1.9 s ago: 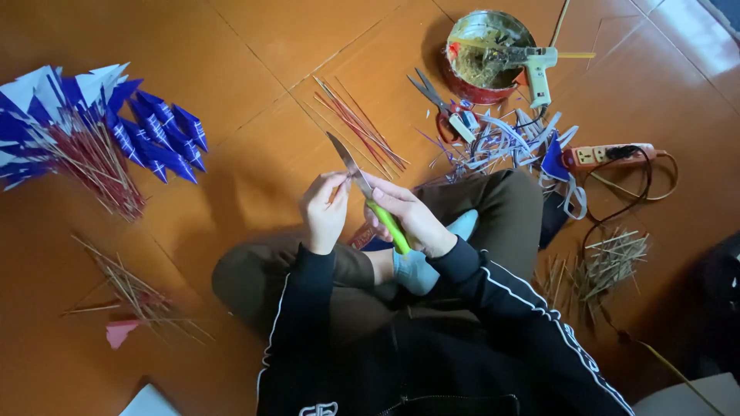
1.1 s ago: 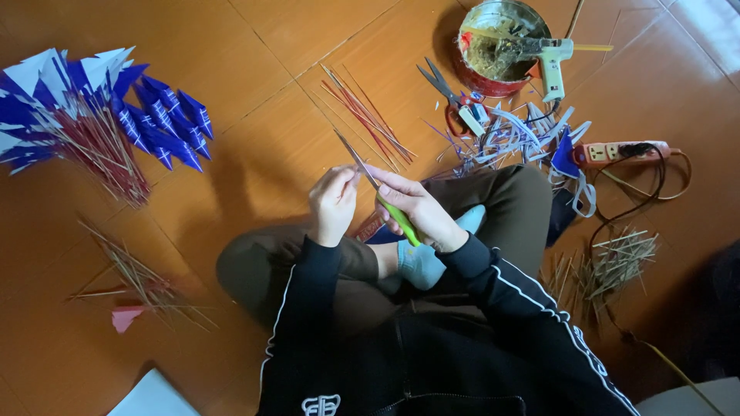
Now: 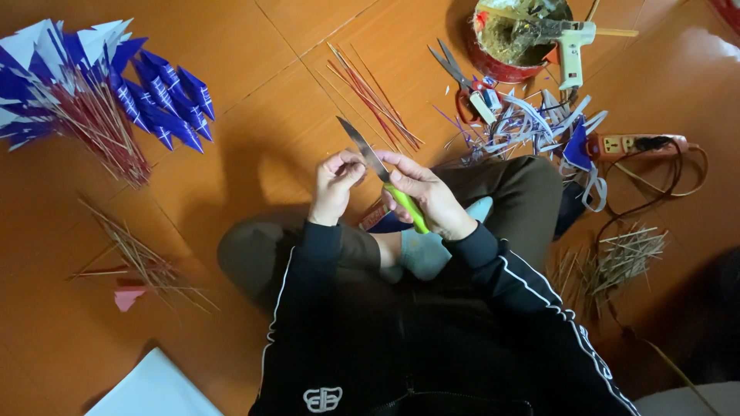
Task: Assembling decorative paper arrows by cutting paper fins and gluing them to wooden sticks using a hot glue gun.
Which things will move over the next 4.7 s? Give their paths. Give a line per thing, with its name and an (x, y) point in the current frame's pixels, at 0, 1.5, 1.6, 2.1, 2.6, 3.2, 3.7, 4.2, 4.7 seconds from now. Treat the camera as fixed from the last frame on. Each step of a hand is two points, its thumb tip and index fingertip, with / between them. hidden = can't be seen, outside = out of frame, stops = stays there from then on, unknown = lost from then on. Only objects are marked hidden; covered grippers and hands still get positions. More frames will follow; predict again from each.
knife with green handle: (384, 177) (442, 160) (438, 171) (379, 177) (381, 177) (381, 178) (388, 177) stops
thin red bamboo stick: (353, 165) (353, 141) (355, 147) (350, 160) (350, 156) (354, 157) stops
left hand: (363, 163)/(363, 165) (266, 134)/(274, 120) (277, 130)/(278, 115) (358, 158)/(361, 149) (354, 160)/(359, 156) (358, 162)/(364, 151) (363, 160)/(364, 159) stops
right hand: (392, 171)/(376, 154) (454, 148)/(438, 162) (445, 153)/(434, 170) (385, 174)/(368, 154) (389, 166)/(370, 148) (386, 169)/(371, 149) (394, 167)/(372, 148) (394, 169)/(372, 150) (393, 171)/(368, 155)

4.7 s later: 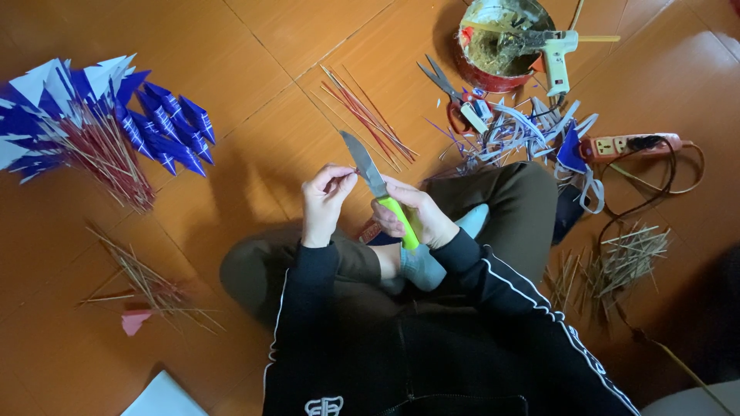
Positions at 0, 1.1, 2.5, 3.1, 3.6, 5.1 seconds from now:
knife with green handle: (382, 193) (382, 198) (385, 204) (389, 203) (381, 204) (378, 208)
thin red bamboo stick: (353, 173) (356, 183) (359, 185) (349, 184) (358, 189) (371, 192)
left hand: (356, 176)/(355, 175) (364, 186)/(358, 190) (363, 190)/(360, 189) (352, 193)/(351, 191) (366, 196)/(361, 197) (371, 200)/(365, 202)
right hand: (386, 182)/(361, 168) (390, 195)/(377, 180) (387, 194)/(378, 191) (397, 200)/(379, 196) (386, 193)/(378, 189) (385, 202)/(366, 175)

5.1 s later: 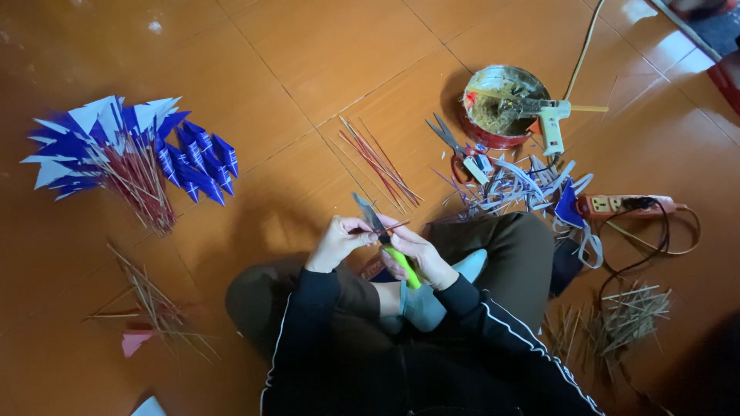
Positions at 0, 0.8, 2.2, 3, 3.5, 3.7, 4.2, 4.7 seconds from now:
knife with green handle: (387, 243) (391, 237) (384, 240) (378, 214) (376, 215) (377, 216) (392, 220) (384, 232)
thin red bamboo stick: (382, 229) (407, 222) (421, 207) (364, 226) (352, 243) (321, 242) (324, 197) (343, 202)
left hand: (381, 236)/(375, 238) (377, 232)/(374, 235) (378, 231)/(374, 237) (388, 224)/(388, 216) (381, 226)/(384, 222) (372, 223)/(373, 220) (346, 213)/(344, 213) (356, 220)/(353, 219)
right hand: (394, 238)/(378, 212) (399, 232)/(384, 213) (388, 231)/(372, 214) (381, 226)/(371, 217) (379, 228)/(374, 211) (380, 230)/(383, 206) (379, 236)/(379, 229) (373, 254)/(373, 246)

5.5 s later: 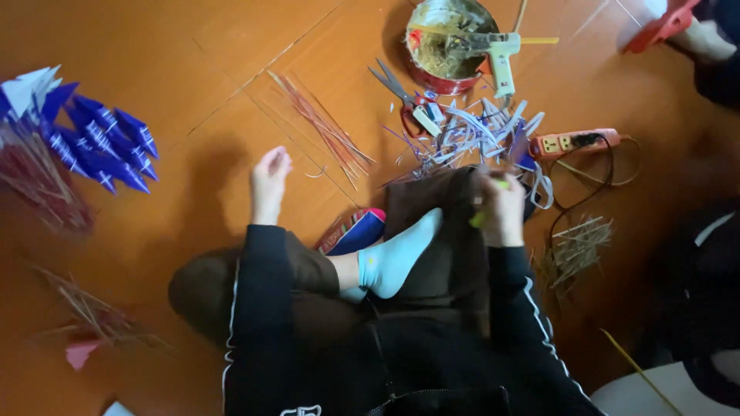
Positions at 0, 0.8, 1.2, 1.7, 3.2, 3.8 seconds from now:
knife with green handle: (499, 179) (433, 142) (397, 159) (383, 175) (427, 176) (427, 176)
bunch of red bamboo sticks: hidden (253, 388) hidden hidden (299, 165) (306, 156)
left hand: (285, 155)/(281, 148) (148, 374)/(148, 370) (249, 390)/(243, 380) (241, 317)/(246, 305) (326, 176)/(328, 173) (320, 174)/(327, 173)
right hand: (477, 180)/(481, 173) (431, 167)/(435, 156) (401, 171)/(399, 157) (388, 159)/(388, 153) (317, 199)/(321, 192) (317, 201)/(317, 197)

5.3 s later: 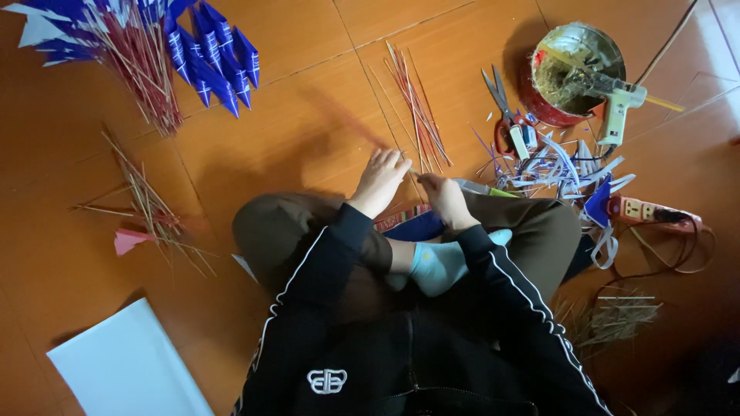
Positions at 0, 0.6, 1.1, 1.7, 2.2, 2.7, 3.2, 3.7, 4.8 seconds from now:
bunch of red bamboo sticks: (368, 136) (404, 112) (406, 113) (390, 114) (339, 155) (343, 164) (355, 159) (356, 165) (348, 170)
left hand: (401, 180)/(409, 163) (394, 194)/(394, 184) (391, 195)/(394, 180) (400, 185)/(401, 174) (412, 180)/(407, 181) (409, 175)/(408, 174) (418, 172)/(423, 167) (412, 177)/(412, 179) (404, 174)/(406, 170)
right hand: (423, 185)/(417, 180) (429, 167)/(425, 171) (436, 172)/(423, 173) (434, 183)/(424, 171) (430, 185)/(419, 185) (424, 180)/(421, 180) (424, 179)/(422, 180) (421, 181)/(421, 180) (408, 177)/(410, 178)

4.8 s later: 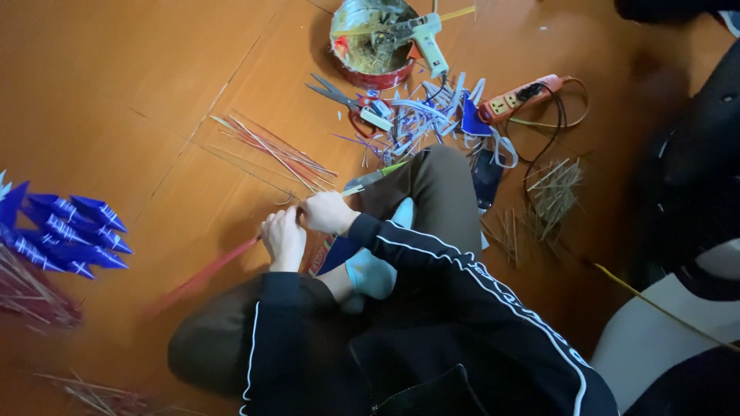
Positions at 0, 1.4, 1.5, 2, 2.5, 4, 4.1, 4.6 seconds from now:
knife with green handle: (377, 176) (377, 176) (377, 176) (377, 176) (377, 176) (304, 194) (281, 212) (261, 220)
bunch of red bamboo sticks: (249, 245) (258, 239) (253, 242) (236, 233) (251, 266) (181, 285) stops
short pale stick ends: (353, 191) (499, 121) (558, 154) hidden hidden hidden hidden hidden
left hand: (299, 214)/(299, 209) (297, 200)/(307, 197) (287, 195)/(299, 191) (315, 215)/(319, 206) (290, 242)/(289, 242) (241, 200)/(239, 199) (244, 202)/(240, 201) (247, 204)/(242, 204)
right hand: (303, 215)/(307, 213) (499, 140)/(495, 134) (538, 163)/(537, 161) (543, 155)/(565, 132) (354, 137)/(354, 123) (301, 191)/(297, 192) (289, 188)/(275, 196) (272, 203)/(251, 188)

